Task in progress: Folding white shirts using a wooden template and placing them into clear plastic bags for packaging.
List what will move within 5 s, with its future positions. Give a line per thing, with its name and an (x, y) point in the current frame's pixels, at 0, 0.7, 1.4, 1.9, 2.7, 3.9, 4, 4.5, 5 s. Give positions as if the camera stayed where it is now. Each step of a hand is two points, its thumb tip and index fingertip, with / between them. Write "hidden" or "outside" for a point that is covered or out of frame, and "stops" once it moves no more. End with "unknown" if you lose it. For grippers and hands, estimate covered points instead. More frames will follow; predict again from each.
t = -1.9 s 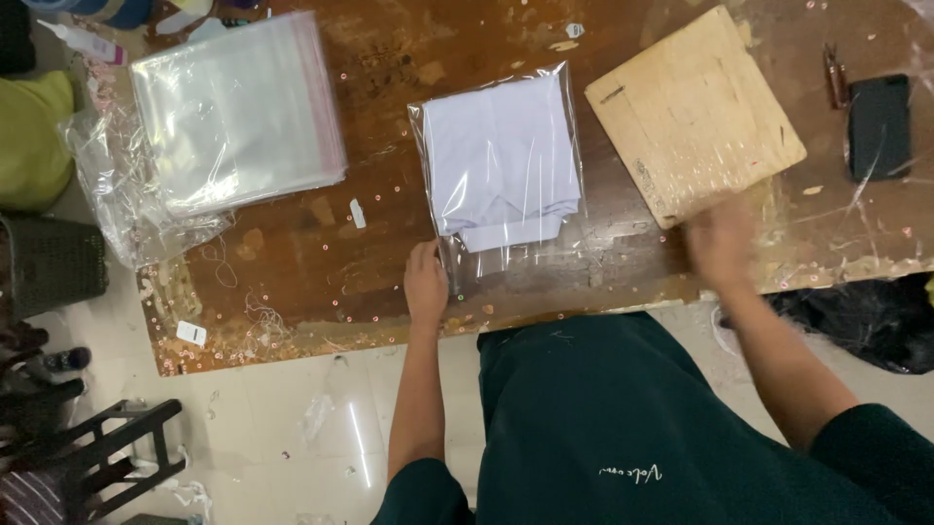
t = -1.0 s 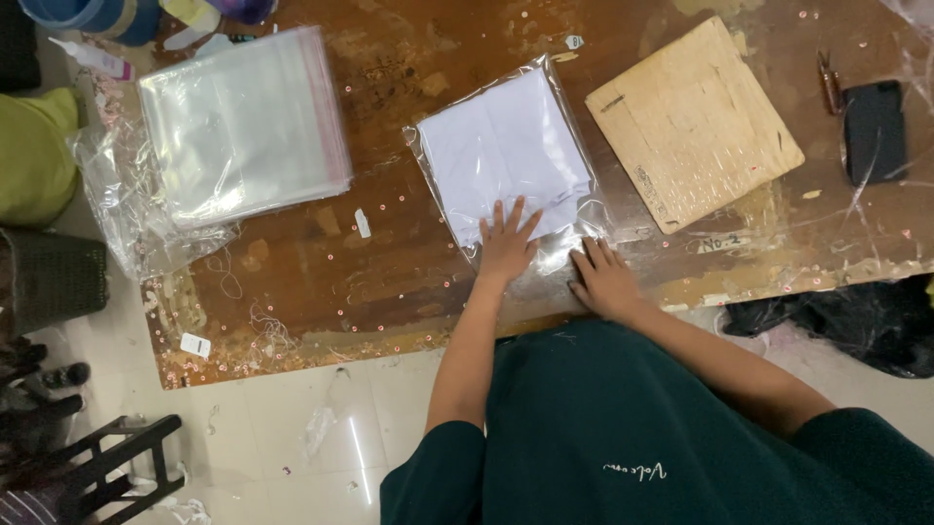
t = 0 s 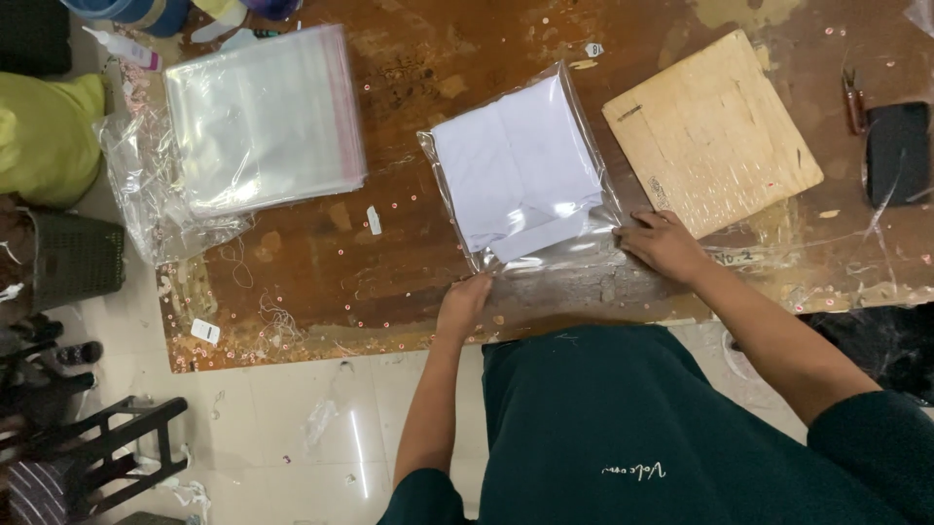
folded white shirt in clear bag: (518, 172) (521, 185) (513, 183) (507, 193) hidden hidden hidden hidden hidden
left hand: (488, 288)/(491, 283) (473, 261)/(462, 259) (519, 281)/(499, 250) (540, 297)/(544, 272) (565, 319)/(567, 292) outside outside outside outside
right hand: (623, 246)/(624, 242) (616, 214)/(626, 208) (589, 239)/(597, 202) (525, 149)/(535, 152) (571, 301)/(564, 282) outside outside outside outside

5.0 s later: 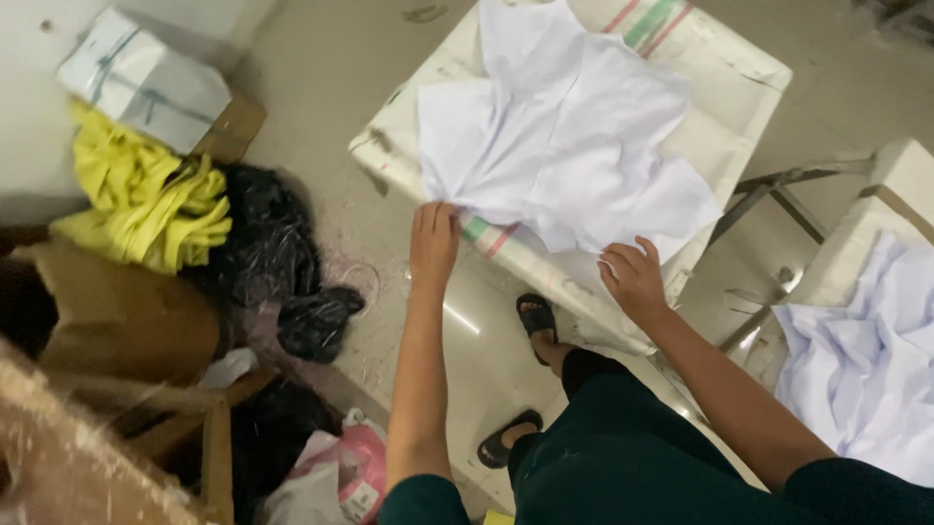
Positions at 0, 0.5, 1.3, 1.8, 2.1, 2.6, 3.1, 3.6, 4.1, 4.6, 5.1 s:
white short-sleeved shirt: (562, 139) (419, 353) outside outside outside outside outside outside outside stops
left hand: (452, 218)/(452, 210) outside outside outside outside outside outside outside outside outside outside
right hand: (600, 263)/(603, 258) (486, 442)/(476, 444) outside outside outside outside outside outside outside outside outside

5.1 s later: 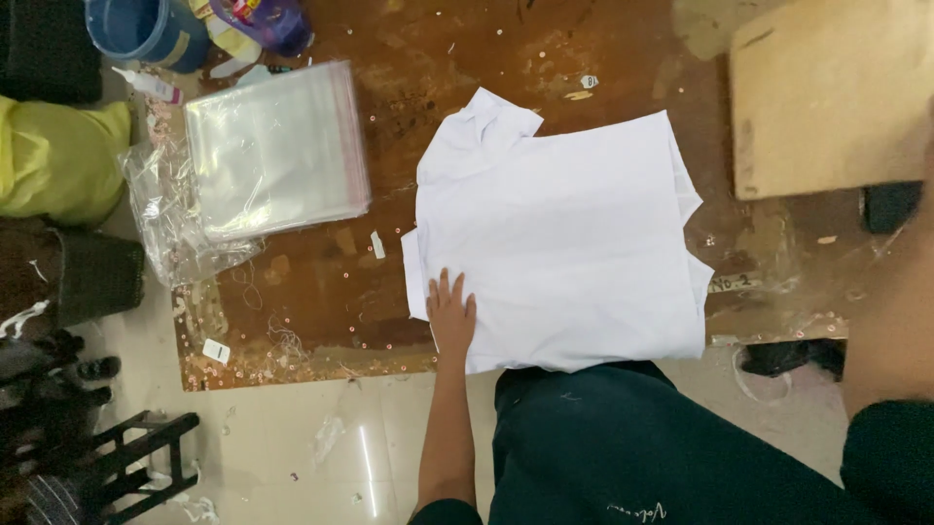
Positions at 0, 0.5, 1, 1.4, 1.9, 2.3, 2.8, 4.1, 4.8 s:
white short-sleeved shirt: (558, 245) (558, 245) (558, 245) (558, 245) (558, 245) (558, 245) (560, 238) (580, 237) (578, 214)
square wooden folding board: (835, 95) (596, 224) (606, 196) (499, 273) (471, 254) (472, 255) (413, 257) stops
left hand: (472, 297)/(461, 276) (470, 296)/(460, 273) (465, 290)/(452, 265) (399, 311)/(384, 294) (402, 308)/(391, 296) (411, 308)/(396, 296) (479, 379)/(464, 360) (486, 290)/(475, 264) (501, 289)/(496, 272)
right hand: (835, 154)/(862, 158) (656, 247)/(666, 254) (665, 218)/(676, 222) (516, 222)/(527, 210) (502, 287)/(506, 258) (648, 324)/(660, 295) (670, 344)/(677, 321) (658, 307)/(681, 286) (672, 290)/(702, 269)

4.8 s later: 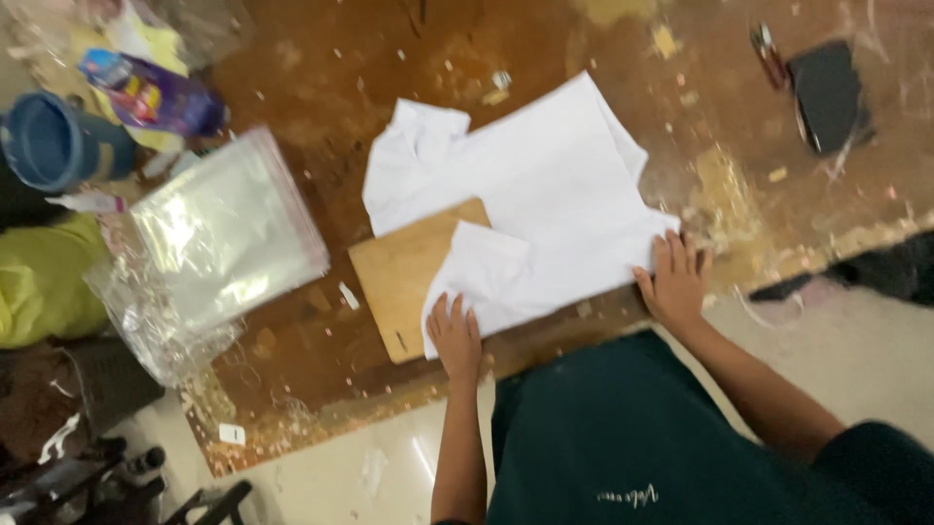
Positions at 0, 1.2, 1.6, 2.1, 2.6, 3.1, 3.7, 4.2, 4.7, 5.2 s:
white short-sleeved shirt: (522, 219) (510, 243) (513, 255) (513, 257) (511, 249) (521, 242) (497, 255) (437, 286) (436, 293) (426, 266)
square wooden folding board: (416, 277) (416, 277) (416, 277) (416, 277) (416, 277) (416, 277) (416, 277) (416, 277) (375, 304) (495, 282)
left hand: (470, 312)/(461, 296) (412, 285)/(414, 278) (414, 273)/(409, 268) (419, 289)/(422, 281) (439, 273)/(431, 250) (543, 263)/(544, 252) (598, 288)/(598, 281) (420, 359)/(433, 357) (415, 353)/(424, 359) (426, 351)/(419, 356)
right hand: (634, 269)/(659, 239) (609, 202)/(607, 195) (483, 236)/(480, 216) (494, 242)/(484, 239) (502, 233)/(498, 206) (611, 164)/(613, 135) (547, 158)/(535, 141) (393, 256)/(386, 239) (415, 248)/(410, 223) (467, 201)/(463, 189)

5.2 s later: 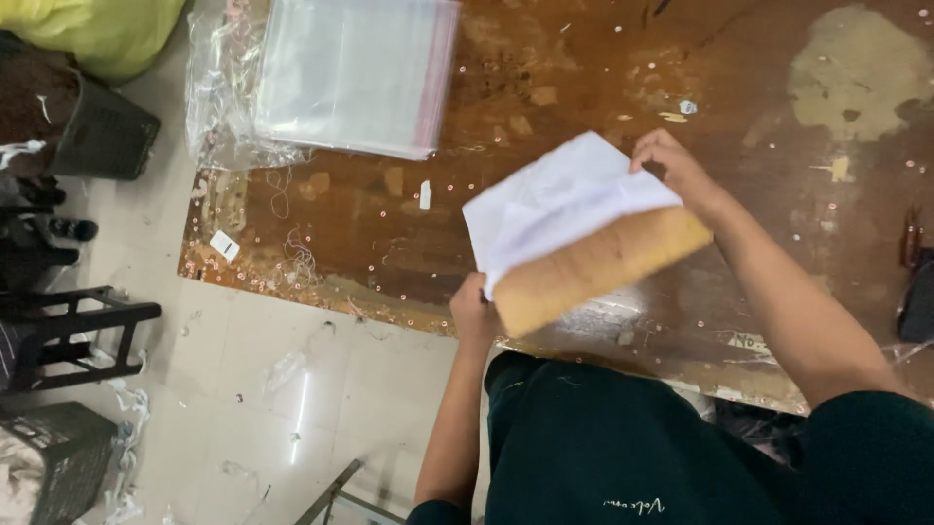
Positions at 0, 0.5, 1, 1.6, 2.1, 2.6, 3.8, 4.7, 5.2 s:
white short-sleeved shirt: (562, 211) (577, 226) (575, 224) (583, 213) (587, 212) (586, 217) (582, 228) (559, 216) (563, 224)
square wooden folding board: (598, 267) (599, 304) (600, 305) (602, 303) (703, 394) (793, 200) stops
left hand: (500, 285)/(493, 286) (530, 298)/(520, 286) (541, 281)/(526, 278) (550, 220)/(546, 196) (565, 205)/(561, 178) (566, 259)/(554, 235) (578, 281)/(589, 260) (405, 126)/(404, 124) (374, 76)/(377, 83)
right hand: (633, 181)/(634, 170) (650, 240)/(655, 231) (644, 233)/(651, 236) (612, 303)/(608, 309) (778, 441)/(775, 445) (794, 285)/(818, 276) (576, 240)/(580, 245) (559, 212)/(561, 220) (562, 221)/(565, 225)

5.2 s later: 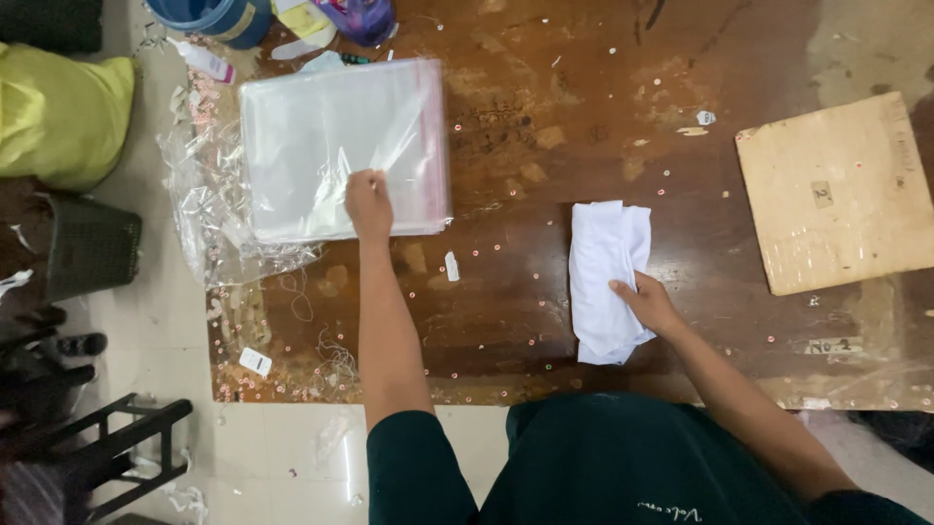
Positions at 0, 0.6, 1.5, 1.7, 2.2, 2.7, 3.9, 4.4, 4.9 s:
white short-sleeved shirt: (610, 280) (762, 300) (759, 330) (734, 359) (679, 264) (673, 263) (686, 246) (690, 274) (703, 238)
clear plastic bag: (344, 150) (583, 268) (617, 254) (658, 261) (701, 269) (690, 274) (696, 246) (693, 267) (717, 246)
left hand: (378, 175)/(381, 180) (623, 343)/(618, 340) (677, 281)/(688, 264) (688, 313)/(714, 311) (813, 432)/(839, 419) (729, 365)/(726, 334) (747, 389)/(746, 377) (675, 350)/(619, 334) (818, 338)/(811, 294)
right hand: (612, 282)/(613, 282) (760, 312)/(769, 315) (778, 368)/(771, 353) (755, 375)/(734, 362) (682, 302)/(685, 292) (662, 339)/(657, 306) (596, 263)/(592, 235) (738, 324)/(760, 299) (702, 299)/(674, 286)

